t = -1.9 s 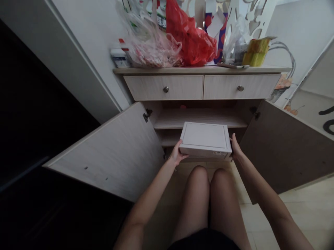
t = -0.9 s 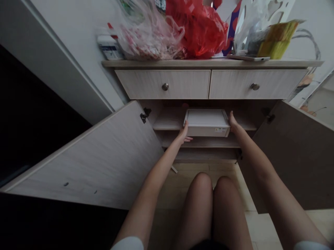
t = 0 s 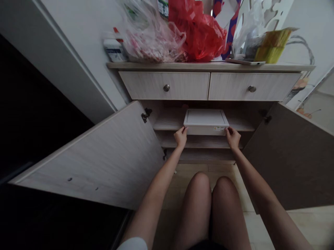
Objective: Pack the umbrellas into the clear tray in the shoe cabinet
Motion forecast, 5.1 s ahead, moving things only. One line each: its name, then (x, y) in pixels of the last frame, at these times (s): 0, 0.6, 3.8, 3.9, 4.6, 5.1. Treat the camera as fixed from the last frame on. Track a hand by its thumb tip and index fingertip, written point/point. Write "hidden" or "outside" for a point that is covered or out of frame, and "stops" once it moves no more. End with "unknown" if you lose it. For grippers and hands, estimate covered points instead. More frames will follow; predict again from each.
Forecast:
white cardboard box: (206, 122) (205, 114) (205, 113) (205, 113) (205, 113) hidden
light wood cabinet door: (104, 158) (104, 158) (127, 158) (135, 157) (167, 146) (173, 140)
light wood cabinet door: (290, 156) (290, 156) (287, 160) (284, 160) (256, 150) (242, 142)
left hand: (187, 128)/(185, 127) (187, 120)/(187, 118) (110, 193)/(106, 197) (122, 191)/(116, 191) (183, 160)/(180, 158) (196, 143)/(196, 143)
right hand: (227, 128)/(226, 128) (223, 119)/(222, 119) (317, 191)/(321, 194) (312, 190)/(316, 191) (260, 170)/(259, 167) (221, 140)/(222, 141)

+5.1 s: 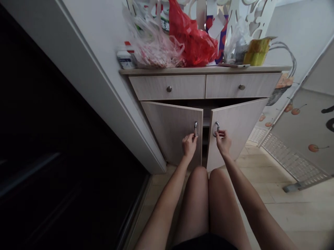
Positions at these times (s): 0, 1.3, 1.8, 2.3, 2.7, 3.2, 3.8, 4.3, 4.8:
light wood cabinet door: (175, 133) (175, 128) (175, 129) (175, 129) (175, 129) (175, 130) (174, 134) (166, 141) (145, 152)
light wood cabinet door: (235, 132) (231, 126) (233, 127) (233, 127) (233, 127) (232, 128) (235, 132) (242, 135) (262, 144)
left hand: (196, 137)/(196, 136) (200, 125)/(199, 124) (196, 124)/(195, 121) (190, 133)/(188, 124) (193, 133)/(192, 124) (201, 120)/(200, 120) (194, 135)/(195, 135) (173, 154)/(173, 153) (133, 170)/(132, 168)
right hand: (217, 131)/(218, 133) (208, 118)/(209, 120) (210, 121)/(215, 116) (219, 136)/(219, 120) (216, 134)/(215, 121) (206, 117)/(207, 115) (218, 133)/(216, 134) (240, 147)/(237, 146) (278, 162)/(273, 163)

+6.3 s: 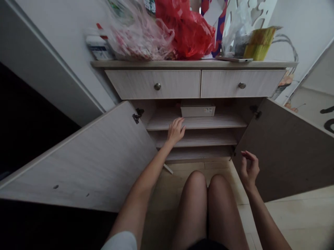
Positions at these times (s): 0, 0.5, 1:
white cardboard box: (198, 110) (202, 110) (190, 113)
left hand: (184, 127)/(184, 121) (190, 113)/(190, 106) (177, 116)/(178, 111)

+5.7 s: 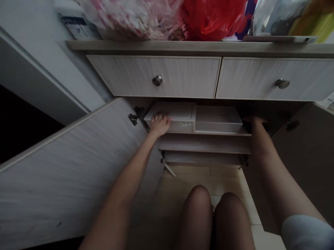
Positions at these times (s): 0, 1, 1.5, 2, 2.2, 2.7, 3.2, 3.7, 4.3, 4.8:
light wood cabinet door: (86, 177) (86, 177) (90, 179) (133, 174) (152, 164) (170, 148) (171, 142) (170, 141) (169, 140) (169, 144)
light wood cabinet door: (305, 167) (305, 167) (308, 171) (280, 157) (268, 151) (251, 146) (252, 143) (251, 142) (255, 144) (259, 151)
left hand: (170, 119)/(168, 113) (157, 132)/(151, 117) outside (98, 235)/(103, 217) (147, 207)/(149, 196) (200, 152)/(199, 151) (206, 137)/(205, 137) (206, 130)/(206, 131) (207, 128)/(206, 128) (206, 132)/(206, 129)

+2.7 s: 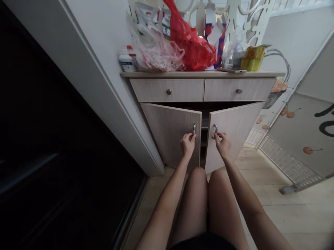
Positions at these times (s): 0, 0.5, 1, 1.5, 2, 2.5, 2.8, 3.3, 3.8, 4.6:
left hand: (195, 135)/(194, 135) (199, 127)/(198, 128) (199, 124)/(199, 124) (199, 122)/(199, 123) (199, 125)/(198, 123) (189, 125)/(189, 138) (187, 121)/(189, 133) (188, 122)/(190, 133) (195, 119)/(196, 129) (188, 140)/(189, 142)
right hand: (216, 133)/(215, 135) (209, 125)/(209, 126) (207, 122)/(208, 123) (206, 121)/(207, 121) (206, 120)/(208, 121) (221, 125)/(219, 136) (224, 120)/(220, 132) (221, 118)/(218, 131) (214, 119)/(209, 123) (220, 138)/(220, 141)

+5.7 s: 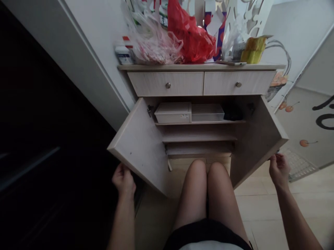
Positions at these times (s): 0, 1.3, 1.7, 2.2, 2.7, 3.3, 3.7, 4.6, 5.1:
light wood cabinet door: (141, 147) (123, 144) stops
light wood cabinet door: (257, 141) (278, 141) stops
clear plastic tray: (207, 112) (207, 112) (207, 112) (207, 111) (213, 110) (211, 143) (209, 155) (208, 153) (207, 152)
left hand: (127, 161)/(126, 163) (103, 168)/(104, 163) (193, 116)/(193, 116) (194, 113)/(195, 116) (198, 115)/(199, 117) (191, 153)/(193, 154) (189, 166)/(191, 166) (187, 156)/(188, 151) (186, 157)/(187, 153)
right hand: (272, 155)/(271, 156) (302, 151)/(301, 148) (226, 115)/(225, 116) (223, 114)/(223, 115) (232, 112)/(231, 114) (236, 152)/(235, 153) (234, 163)/(232, 163) (227, 117)/(229, 115) (225, 118)/(228, 114)

